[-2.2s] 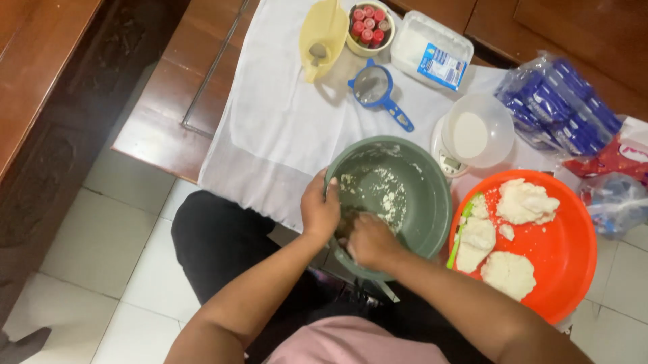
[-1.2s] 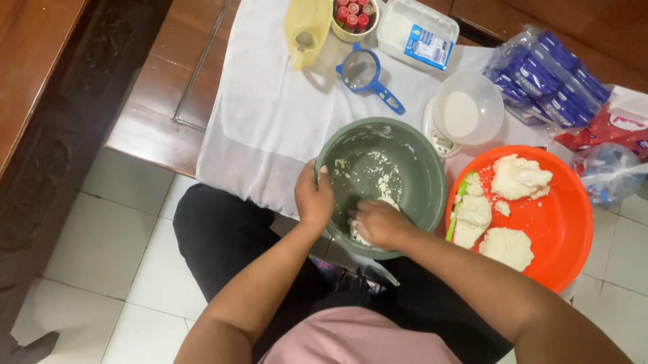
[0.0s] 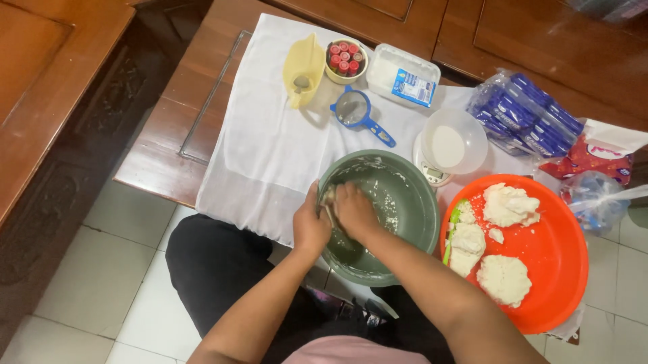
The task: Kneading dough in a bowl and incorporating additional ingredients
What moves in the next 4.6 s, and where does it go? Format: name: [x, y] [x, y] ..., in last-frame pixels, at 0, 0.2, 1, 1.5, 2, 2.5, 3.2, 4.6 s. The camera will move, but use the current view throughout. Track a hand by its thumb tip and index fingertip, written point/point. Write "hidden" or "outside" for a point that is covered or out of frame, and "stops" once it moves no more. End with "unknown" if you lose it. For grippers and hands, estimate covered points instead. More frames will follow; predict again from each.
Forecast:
lump of smooth white dough: [336, 210] [347, 255] [347, 249] [349, 239] [350, 252] [350, 246] [361, 234] [342, 248]
left hand: [326, 207]/[317, 181] [324, 211]/[319, 184] [323, 200]/[322, 179] [320, 214]/[315, 200] [325, 207]/[319, 194] [328, 205]/[325, 191] [325, 204]/[323, 191] [320, 200]/[322, 201]
right hand: [335, 202]/[342, 193] [347, 251]/[347, 241] [320, 235]/[325, 216] [345, 190]/[342, 216] [321, 233]/[329, 218] [332, 213]/[338, 219] [328, 255]/[339, 247] [322, 215]/[321, 211]

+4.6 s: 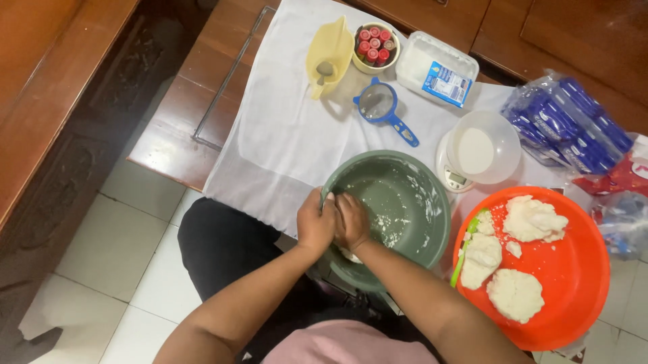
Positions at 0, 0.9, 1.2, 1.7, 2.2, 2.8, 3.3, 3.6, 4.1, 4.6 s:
green plastic mixing bowl: [385, 220] [385, 212] [388, 219] [387, 220] [390, 219] [391, 204] [384, 218] stops
lump of smooth white dough: [350, 246] [355, 244] [357, 242] [366, 249] [369, 235] [356, 181] [372, 237] [361, 241] [344, 244] [362, 238]
left hand: [331, 197]/[333, 197] [333, 190]/[335, 184] [334, 195]/[333, 190] [335, 193]/[335, 189] [338, 195]/[335, 188] [338, 189]/[333, 164] [344, 179]/[336, 147] [323, 195]/[321, 185] [330, 194]/[327, 187] [334, 192]/[334, 185]
right hand: [332, 208]/[331, 203] [328, 224]/[340, 219] [327, 217]/[340, 219] [349, 249]/[360, 249] [333, 230]/[347, 230] [365, 165]/[371, 163] [365, 213]/[370, 194] [347, 213]/[336, 199] [321, 226]/[330, 232] [351, 204]/[365, 207]

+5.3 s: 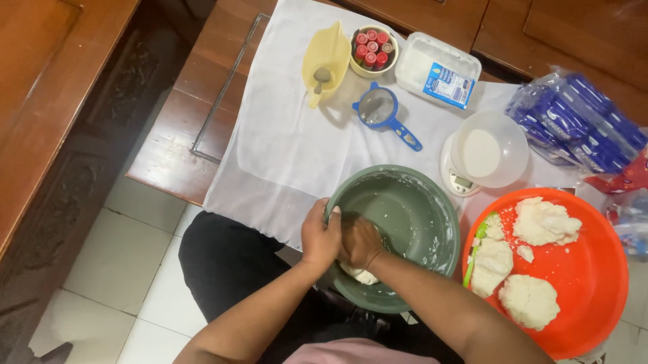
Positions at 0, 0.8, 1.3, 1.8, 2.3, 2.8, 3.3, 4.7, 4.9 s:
green plastic mixing bowl: [392, 239] [388, 255] [393, 241] [386, 250] [386, 242] [385, 242] [390, 238] [384, 243] [387, 237]
lump of smooth white dough: [359, 265] [373, 272] [367, 246] [347, 269] [357, 263] [357, 268] [359, 259] [350, 259] [349, 254]
left hand: [339, 211]/[336, 202] [336, 218]/[336, 211] [336, 230]/[331, 220] [335, 210]/[336, 203] [338, 206]/[338, 197] [335, 205]/[335, 196] [339, 201]/[337, 189] [337, 196]/[336, 178] [342, 194]/[342, 176]
right hand: [323, 242]/[341, 237] [343, 280]/[354, 274] [347, 229]/[353, 231] [334, 261]/[333, 252] [334, 225]/[334, 217] [356, 262]/[353, 251] [328, 241]/[335, 239] [344, 251]/[351, 255] [329, 236]/[337, 243]

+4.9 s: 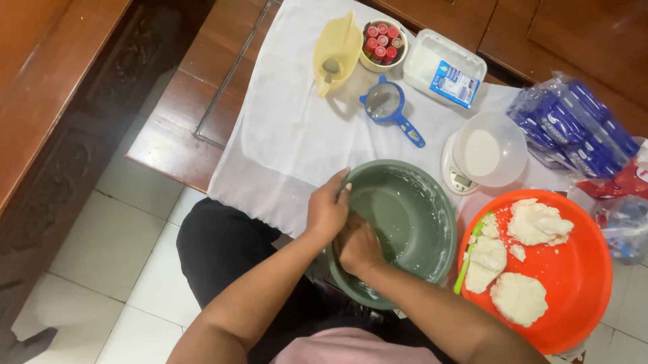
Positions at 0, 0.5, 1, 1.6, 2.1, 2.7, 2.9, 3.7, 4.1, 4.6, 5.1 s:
green plastic mixing bowl: [392, 234] [401, 241] [390, 226] [395, 238] [396, 241] [395, 237] [394, 229] [401, 233] [404, 215] [406, 239] [405, 220]
lump of smooth white dough: [351, 250] [357, 239] [353, 249] [384, 212] [354, 240] [350, 250] [350, 242] [358, 240] [357, 241] [370, 241] [376, 243]
left hand: [348, 188]/[348, 170] [340, 208]/[336, 197] [340, 195]/[341, 184] [342, 192]/[339, 169] [347, 189]/[347, 166] [350, 186]/[351, 166] [351, 188]/[353, 166] [345, 194]/[340, 181] [349, 191]/[346, 179] [347, 194]/[344, 181] [347, 189]/[344, 178]
right hand: [331, 231]/[339, 238] [350, 198]/[353, 207] [339, 249]/[350, 250] [403, 177]/[404, 188] [349, 225]/[357, 206] [335, 227]/[336, 223] [332, 222]/[338, 222] [358, 237]/[361, 220] [340, 219]/[346, 211] [365, 220]/[383, 222] [338, 241]/[349, 235]

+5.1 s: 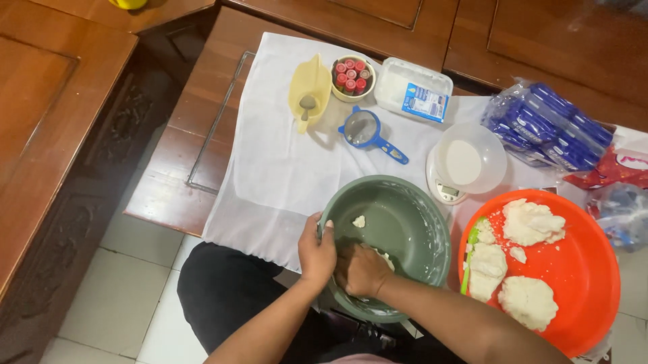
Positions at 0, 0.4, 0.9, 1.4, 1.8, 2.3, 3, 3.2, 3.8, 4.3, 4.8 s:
green plastic mixing bowl: [384, 249] [395, 256] [395, 256] [400, 263] [419, 263] [393, 257] [396, 255] [398, 257] [401, 247] [403, 260] [403, 252]
lump of smooth white dough: [369, 271] [366, 294] [411, 303] [425, 288] [386, 317] [360, 290] [371, 285] [394, 305] [384, 257] [385, 297] [387, 292]
left hand: [330, 223]/[326, 213] [319, 219]/[314, 207] [273, 199]/[260, 184] [338, 234]/[335, 207] [354, 227]/[354, 201] [347, 212]/[345, 197] [344, 211]/[342, 199] [346, 212]/[343, 199] [352, 209]/[350, 198] [352, 213]/[349, 200] [352, 205]/[349, 193]
right hand: [330, 275]/[342, 267] [344, 249]/[353, 249] [387, 211]/[380, 210] [414, 185]/[413, 199] [365, 218]/[371, 214] [355, 236]/[356, 228] [358, 211]/[358, 225] [383, 242]/[383, 231] [347, 248]/[353, 245] [385, 257]/[387, 236] [383, 238]/[385, 230]

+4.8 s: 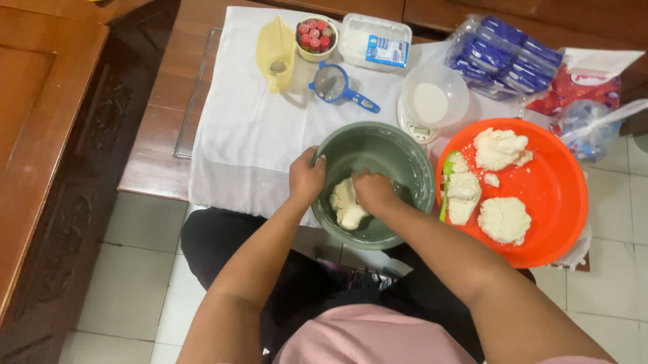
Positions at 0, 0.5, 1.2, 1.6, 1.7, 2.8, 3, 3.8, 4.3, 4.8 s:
lump of smooth white dough: [348, 204] [373, 218] stops
left hand: [324, 158]/[321, 149] [391, 171]/[370, 150] [394, 166]/[384, 171] [403, 187]/[390, 170] [403, 187]/[390, 170] [412, 149]/[366, 120] [415, 171]/[367, 132] [394, 176]/[391, 155] [390, 146]/[388, 163] [384, 159]/[382, 158]
right hand: [361, 189]/[362, 182] [388, 149]/[385, 143] [389, 136]/[376, 134] [386, 134]/[372, 136] [399, 131]/[378, 133] [423, 135]/[399, 131] [430, 130]/[400, 124] [370, 200]/[364, 192] [376, 197]/[372, 191] [368, 205]/[374, 198]

